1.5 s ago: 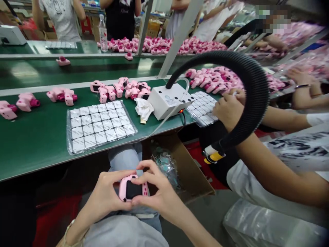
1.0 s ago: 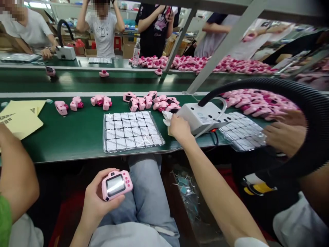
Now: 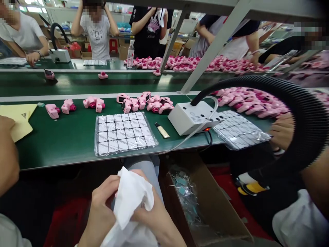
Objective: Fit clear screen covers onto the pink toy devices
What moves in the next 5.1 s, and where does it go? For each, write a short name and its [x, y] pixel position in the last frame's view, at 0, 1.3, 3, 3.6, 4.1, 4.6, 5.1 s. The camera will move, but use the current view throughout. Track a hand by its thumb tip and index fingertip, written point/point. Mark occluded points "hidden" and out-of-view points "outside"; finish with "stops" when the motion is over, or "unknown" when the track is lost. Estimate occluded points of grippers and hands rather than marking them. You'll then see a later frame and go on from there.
pink toy camera: hidden hidden [118, 92] [126, 152] [128, 191] [128, 201] [125, 222]
white wiping cloth: [130, 202] [132, 139] stops
left hand: [129, 195]/[130, 187] [78, 112]/[69, 96] unknown
right hand: [122, 208]/[124, 177] [107, 111]/[101, 101] [114, 81]/[112, 87] [121, 132]/[125, 132] [139, 205]/[142, 210] [134, 219]/[139, 231] [132, 237]/[139, 245]

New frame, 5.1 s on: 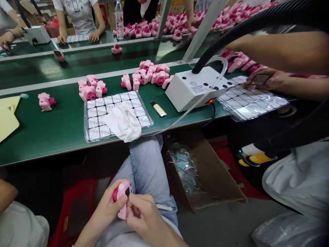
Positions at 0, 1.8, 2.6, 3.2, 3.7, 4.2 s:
pink toy camera: [122, 198] [72, 126] stops
clear black-edged screen cover: hidden [93, 104] [107, 114] [128, 144] [134, 151] [130, 163]
light blue backing film: hidden hidden hidden hidden [145, 149] [195, 132]
left hand: [129, 194]/[131, 186] [102, 110]/[99, 106] [111, 113]/[108, 104] [131, 151]/[131, 125] [137, 160]/[132, 137] [143, 175]/[140, 158]
right hand: [128, 210]/[134, 216] [95, 103]/[102, 104] [115, 117]/[104, 116] [128, 139]/[133, 149] [152, 144]/[151, 157] [201, 121]/[200, 131]

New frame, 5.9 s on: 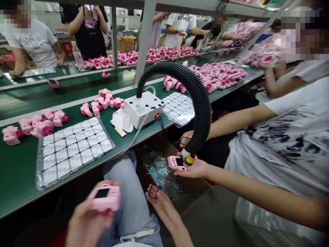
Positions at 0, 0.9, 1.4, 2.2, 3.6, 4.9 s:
pink toy camera: hidden [137, 186] [91, 232] [57, 236] [89, 224] hidden
white wiping cloth: [122, 119] [122, 119] [122, 119] [122, 119] [84, 205] [88, 147]
clear black-edged screen cover: [153, 191] [161, 213] [87, 233] [54, 239] hidden hidden
pink toy camera: [11, 135] [11, 135] [11, 135] [11, 135] [11, 135] outside
right hand: [162, 181]/[158, 178] [163, 210]/[158, 203] [90, 244]/[84, 230] [62, 189]/[65, 186] [65, 226]/[72, 200] [106, 111]/[104, 107]

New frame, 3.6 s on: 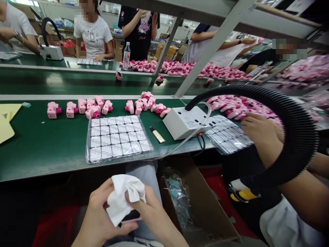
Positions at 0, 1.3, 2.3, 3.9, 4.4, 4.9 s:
white wiping cloth: [125, 196] [127, 145] stops
pink toy camera: [53, 110] [55, 108] [90, 111] hidden hidden hidden
pink toy camera: [71, 109] [71, 109] [96, 106] hidden hidden hidden
pink toy camera: hidden hidden hidden [74, 111] [74, 111] [85, 108]
left hand: [132, 219]/[130, 199] [65, 113]/[63, 99] [102, 100]/[101, 98] [116, 99]/[117, 96] [113, 92]/[113, 88] unknown
right hand: [120, 209]/[117, 187] [150, 114]/[148, 110] unknown

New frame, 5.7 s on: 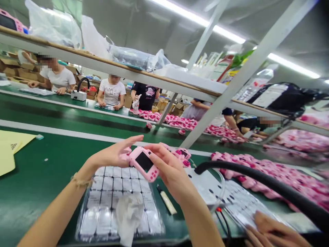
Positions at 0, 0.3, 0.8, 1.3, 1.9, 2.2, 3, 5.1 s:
pink toy camera: [144, 163] outside outside hidden outside outside outside [74, 197]
white wiping cloth: [129, 216] [129, 216] [129, 216] [129, 216] [129, 216] [129, 216] [129, 216] [122, 217]
left hand: [129, 167]/[140, 139] outside/[128, 244] outside unknown
right hand: [147, 151]/[143, 149] outside outside unknown

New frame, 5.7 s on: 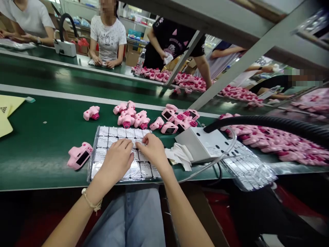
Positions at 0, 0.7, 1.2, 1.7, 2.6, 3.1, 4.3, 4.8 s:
pink toy camera: [80, 156] [80, 156] [80, 156] [80, 156] [80, 156] [80, 156] hidden outside
clear black-edged screen cover: [138, 145] [149, 169] [160, 230] [149, 227] outside [160, 246] [220, 243] outside
left hand: [132, 150]/[137, 146] [156, 174]/[143, 150] [150, 231]/[164, 212] [145, 232]/[149, 206] outside/[160, 237] outside/[149, 227] unknown
right hand: [137, 141]/[141, 142] [157, 179]/[148, 175] [164, 228]/[161, 233] [188, 242]/outside outside outside/[156, 222] outside/[217, 234] outside

